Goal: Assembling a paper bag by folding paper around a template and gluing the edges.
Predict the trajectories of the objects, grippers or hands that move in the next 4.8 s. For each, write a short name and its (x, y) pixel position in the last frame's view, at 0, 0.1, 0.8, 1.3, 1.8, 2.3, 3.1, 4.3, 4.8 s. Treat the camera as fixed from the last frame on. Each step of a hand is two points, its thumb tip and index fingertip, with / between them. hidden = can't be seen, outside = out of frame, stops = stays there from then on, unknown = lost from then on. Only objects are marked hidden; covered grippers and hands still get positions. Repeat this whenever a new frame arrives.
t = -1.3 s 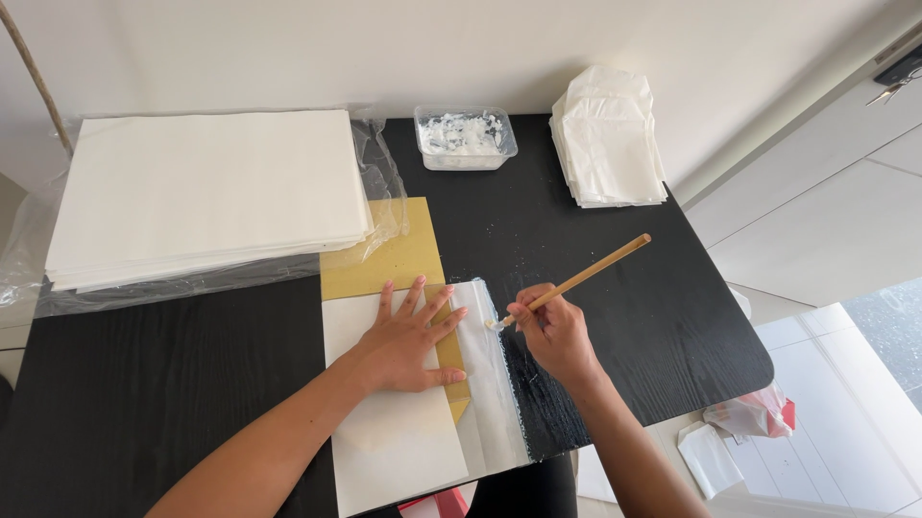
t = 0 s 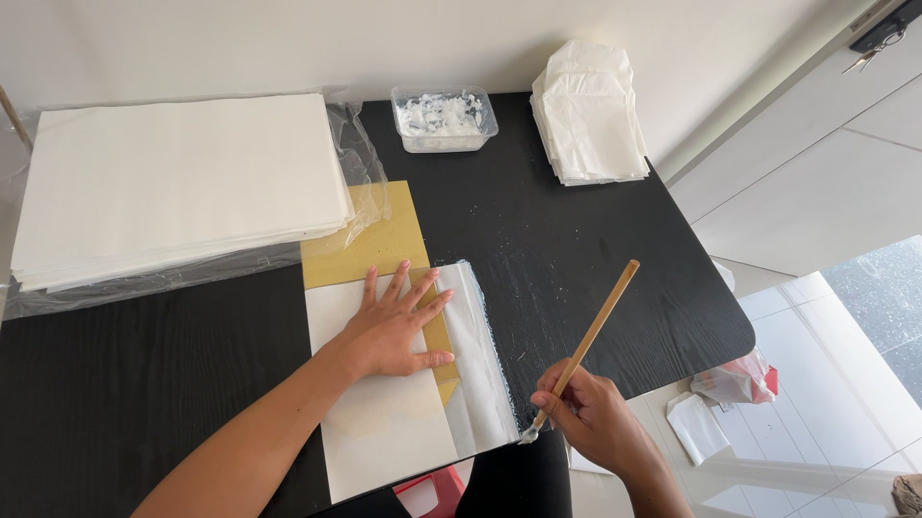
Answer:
wooden glue brush: (582, 350) (582, 345) (547, 241) (522, 177) (540, 119) (508, 144) stops
left hand: (453, 357)/(453, 292) (453, 357)/(452, 292) (456, 359)/(448, 299) (456, 355)/(453, 292) (455, 354)/(453, 292) (455, 356)/(454, 295) (456, 354)/(455, 292) (401, 405)/(367, 307) (407, 396)/(368, 303)
right hand: (534, 396)/(543, 399) (533, 388)/(546, 395) (502, 273)/(514, 280) (481, 211)/(490, 214) (493, 108)/(496, 116) (477, 131)/(500, 134) (503, 140)/(506, 136) (452, 285)/(443, 253) (456, 282)/(445, 251)

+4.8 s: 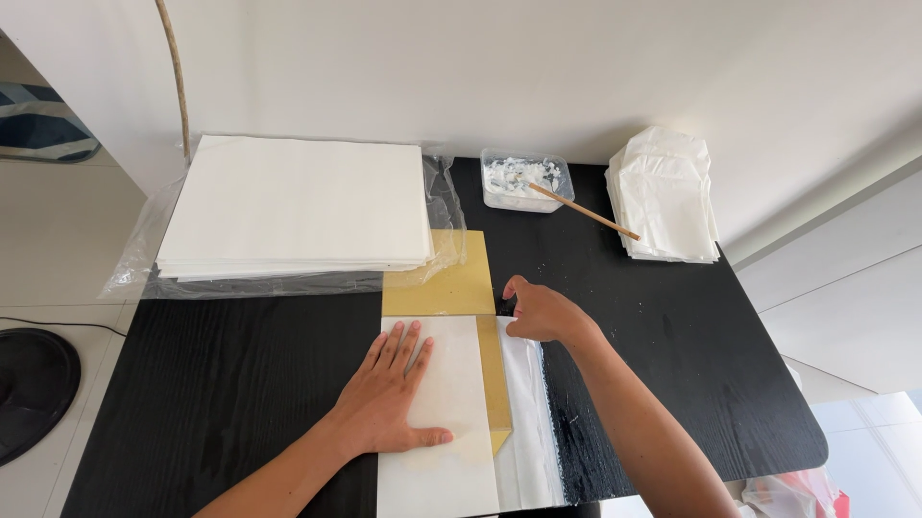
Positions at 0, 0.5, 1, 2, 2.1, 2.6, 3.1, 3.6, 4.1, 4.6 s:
white paper sheet: (464, 414) (466, 414) (465, 413) (455, 414) (452, 415) (446, 413) stops
left hand: (453, 436)/(431, 338) (454, 436)/(432, 338) (454, 434)/(434, 338) (461, 447)/(440, 349) (463, 449)/(441, 349) (464, 448)/(442, 350) (464, 449)/(453, 350) (460, 448)/(473, 362) stops
right hand: (515, 333)/(508, 302) (512, 349)/(529, 308) (512, 360)/(534, 323) (606, 359)/(524, 328) (605, 360)/(524, 327) (599, 363)/(528, 327) (564, 357)/(515, 322) (522, 375)/(482, 333) (449, 502)/(469, 421) (474, 517)/(478, 439)

